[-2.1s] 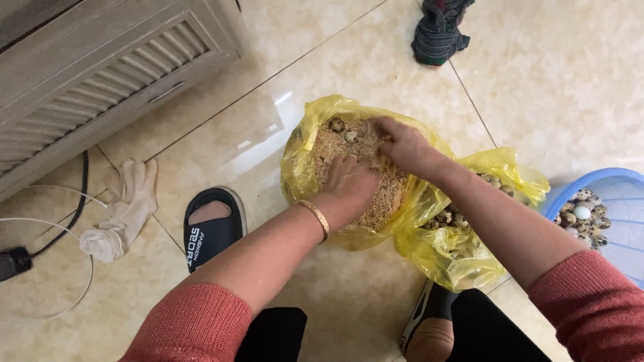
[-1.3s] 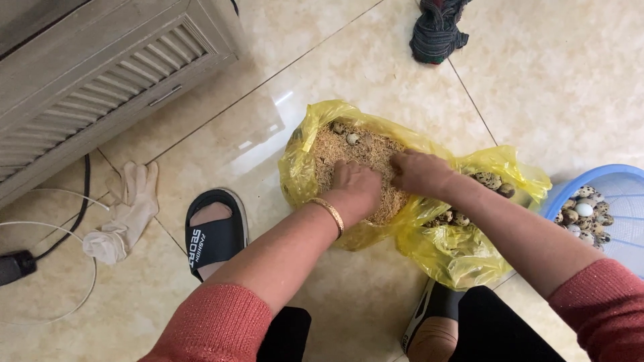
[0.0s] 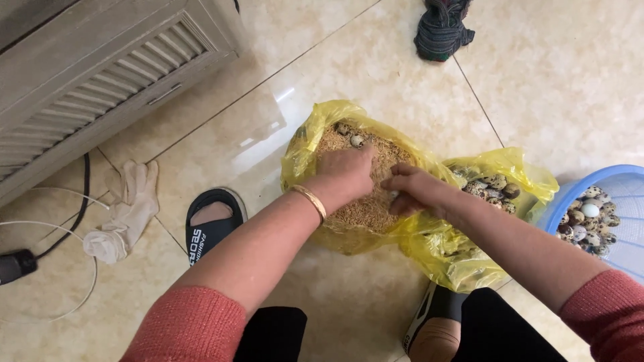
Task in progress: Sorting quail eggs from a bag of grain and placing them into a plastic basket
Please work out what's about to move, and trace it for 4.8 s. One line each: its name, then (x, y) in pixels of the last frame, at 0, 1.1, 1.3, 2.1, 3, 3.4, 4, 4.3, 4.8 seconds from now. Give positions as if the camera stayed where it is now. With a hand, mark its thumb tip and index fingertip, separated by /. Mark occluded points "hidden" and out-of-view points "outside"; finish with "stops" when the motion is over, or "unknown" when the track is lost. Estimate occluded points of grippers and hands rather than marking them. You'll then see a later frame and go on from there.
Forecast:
handful of speckled quail eggs: hidden hidden hidden (377, 178) (349, 175) (341, 177) (341, 174) stops
left hand: (356, 174)/(362, 162) (354, 185)/(359, 184) (365, 181)/(364, 182) (375, 180)/(370, 174) (373, 148)/(374, 157) (371, 157)/(366, 156) (369, 156)/(362, 157) stops
right hand: (384, 187)/(384, 179) (381, 189)/(373, 185) (398, 171)/(394, 172) (402, 187)/(379, 177) (406, 181)/(392, 176) (408, 193)/(401, 183) (381, 204)/(371, 195) (393, 207)/(391, 205) (393, 211)/(377, 205)

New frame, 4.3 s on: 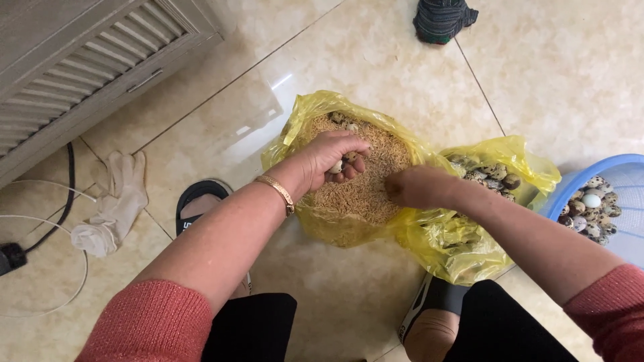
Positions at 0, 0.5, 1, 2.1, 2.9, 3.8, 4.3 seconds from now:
handful of speckled quail eggs: hidden hidden hidden hidden (406, 185) (396, 191) (409, 203)
pale blue-grey quail egg: hidden hidden (380, 212) (381, 170) (384, 159) (396, 177) (410, 189)
left hand: (369, 145)/(361, 149) (366, 144)/(362, 148) (366, 146)/(362, 146) (363, 147)/(361, 145) (363, 146)/(364, 138) (367, 138)/(361, 147) (385, 139)/(372, 166)
right hand: (394, 199)/(392, 196) (394, 202)/(378, 197) (393, 198)/(381, 200) (393, 175)/(401, 166) (391, 157)/(372, 153) (385, 160)/(381, 182) (390, 168)/(388, 193)

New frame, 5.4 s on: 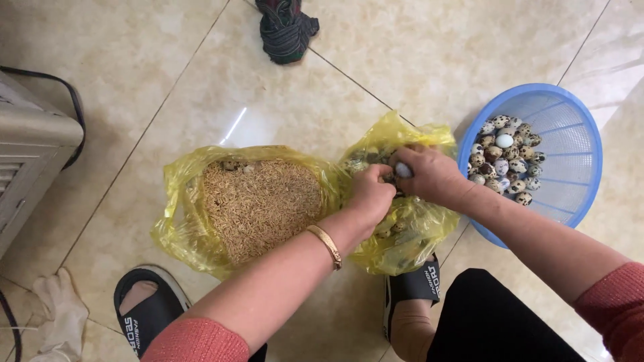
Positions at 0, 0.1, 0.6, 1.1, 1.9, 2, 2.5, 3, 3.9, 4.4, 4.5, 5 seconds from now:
yellow plastic bag of grain: (252, 206) (252, 206) (252, 206) (252, 206) (252, 206) (252, 206) (254, 200) (244, 201) (227, 203) (208, 206) (204, 207) (188, 219)
pale blue-grey quail egg: (404, 169) (403, 170) (376, 169) stops
left hand: (388, 194)/(389, 172) (389, 194)/(385, 169) (373, 207)/(370, 173) (372, 220)/(371, 183) (386, 307)/(389, 306) (346, 284)/(348, 282) (301, 294)/(313, 266) (288, 290)/(298, 265) (282, 302)/(291, 287) (287, 280)/(297, 266) (290, 256)/(287, 258) (301, 246)/(304, 253)
right hand: (397, 183)/(397, 163) (397, 187)/(396, 165) (396, 184)/(384, 156) (400, 190)/(381, 160) (294, 212)/(270, 214) (279, 226)/(267, 214) (291, 220)/(286, 208) (299, 221)/(287, 212) (294, 250)/(277, 226) (298, 224)/(291, 220) (299, 228)/(297, 224) (308, 217)/(309, 209)

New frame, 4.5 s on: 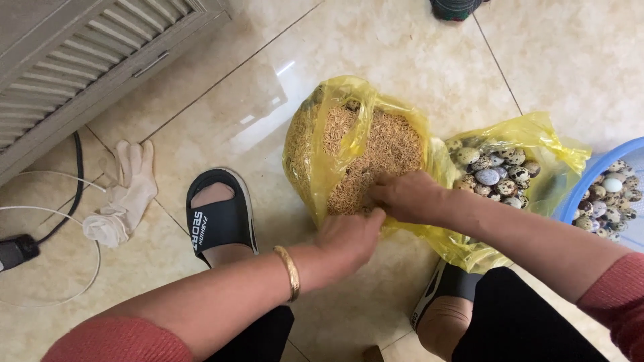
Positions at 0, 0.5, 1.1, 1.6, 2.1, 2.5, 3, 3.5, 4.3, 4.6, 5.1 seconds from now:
yellow plastic bag of grain: (360, 156) (346, 164) stops
dark-spotted quail egg: hidden hidden (363, 197) hidden hidden hidden hidden (346, 185) (318, 157) stops
left hand: (376, 231)/(369, 231) (369, 222)/(368, 230) (360, 200)/(369, 191) (356, 170)/(355, 173) (343, 178)/(353, 166) (343, 177)/(353, 167) (351, 181)/(356, 167) (370, 157)/(369, 170) (336, 125)/(332, 130) stops
right hand: (380, 205)/(376, 200) (389, 198)/(391, 190) (372, 214)/(379, 202) (371, 185)/(370, 179) (375, 177)/(366, 167) (376, 180)/(372, 173) (382, 178)/(370, 166) (389, 169)/(368, 164) (380, 182)/(373, 179) (358, 192)/(346, 182) (372, 177)/(364, 179)

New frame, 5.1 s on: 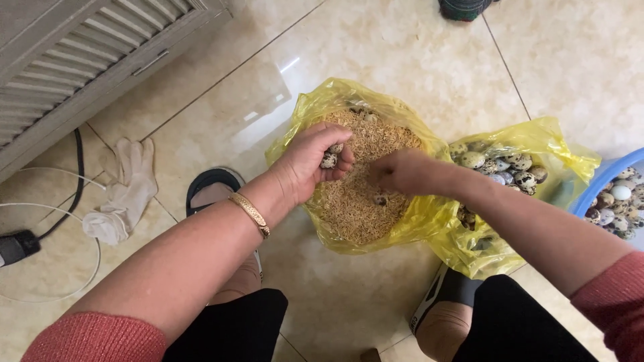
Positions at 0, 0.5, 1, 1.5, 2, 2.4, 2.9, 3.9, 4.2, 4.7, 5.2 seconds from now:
dark-spotted quail egg: (328, 160) (328, 162) (328, 163) (328, 165) (327, 164) (323, 166) (325, 165) (326, 169) (334, 176) (345, 181) (343, 183)
brown speckled quail egg: (335, 148) (335, 151) (335, 152) (334, 154) (333, 152) (329, 153) (332, 153) (336, 149) (343, 153) (357, 158) (356, 158)
handful of speckled quail eggs: hidden (384, 179) (389, 183) (394, 188) (399, 193) (394, 191) (389, 191) (380, 191) (397, 193) (405, 191) (411, 184)
left hand: (349, 131)/(344, 135) (355, 133)/(343, 137) (353, 135)/(346, 136) (352, 136)/(344, 140) (352, 135)/(345, 139) (348, 135)/(341, 140) (350, 136)/(344, 141) (338, 127)/(348, 136) (342, 131)/(354, 145) (342, 125)/(365, 147) (352, 145)/(365, 147)
right hand: (383, 180)/(374, 181) (385, 191)/(380, 183) (368, 193)/(357, 179) (374, 185)/(365, 173) (379, 187)/(372, 193) (377, 176)/(365, 182) (349, 194)/(345, 193) (362, 194)/(355, 188) (391, 185)/(369, 181) (395, 153)/(377, 178) (405, 143)/(385, 174)

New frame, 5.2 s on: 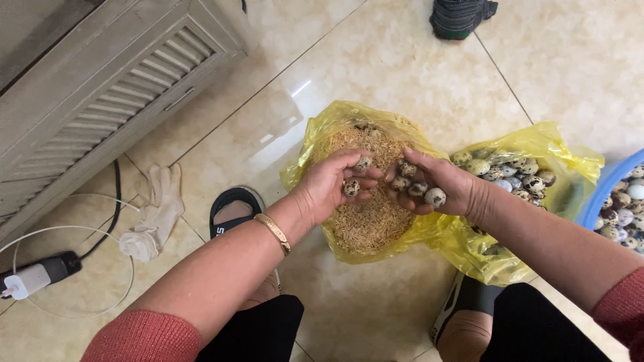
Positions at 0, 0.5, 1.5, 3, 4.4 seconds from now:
dark-spotted quail egg: (350, 187) (353, 189) (410, 206) (414, 193) (375, 146)
brown speckled quail egg: (361, 163) (363, 163) (430, 183) hidden hidden
handful of speckled quail eggs: (416, 185) (413, 183) (473, 191) (487, 191) (481, 191)
left hand: (356, 150)/(369, 152) (358, 148)/(362, 159) (426, 166)/(436, 159) (420, 157)/(435, 174) (386, 161)/(388, 148)
right hand: (407, 146)/(390, 177) (413, 144)/(391, 172) (465, 183)/(443, 164) (480, 195)/(488, 175) (475, 198)/(485, 181)

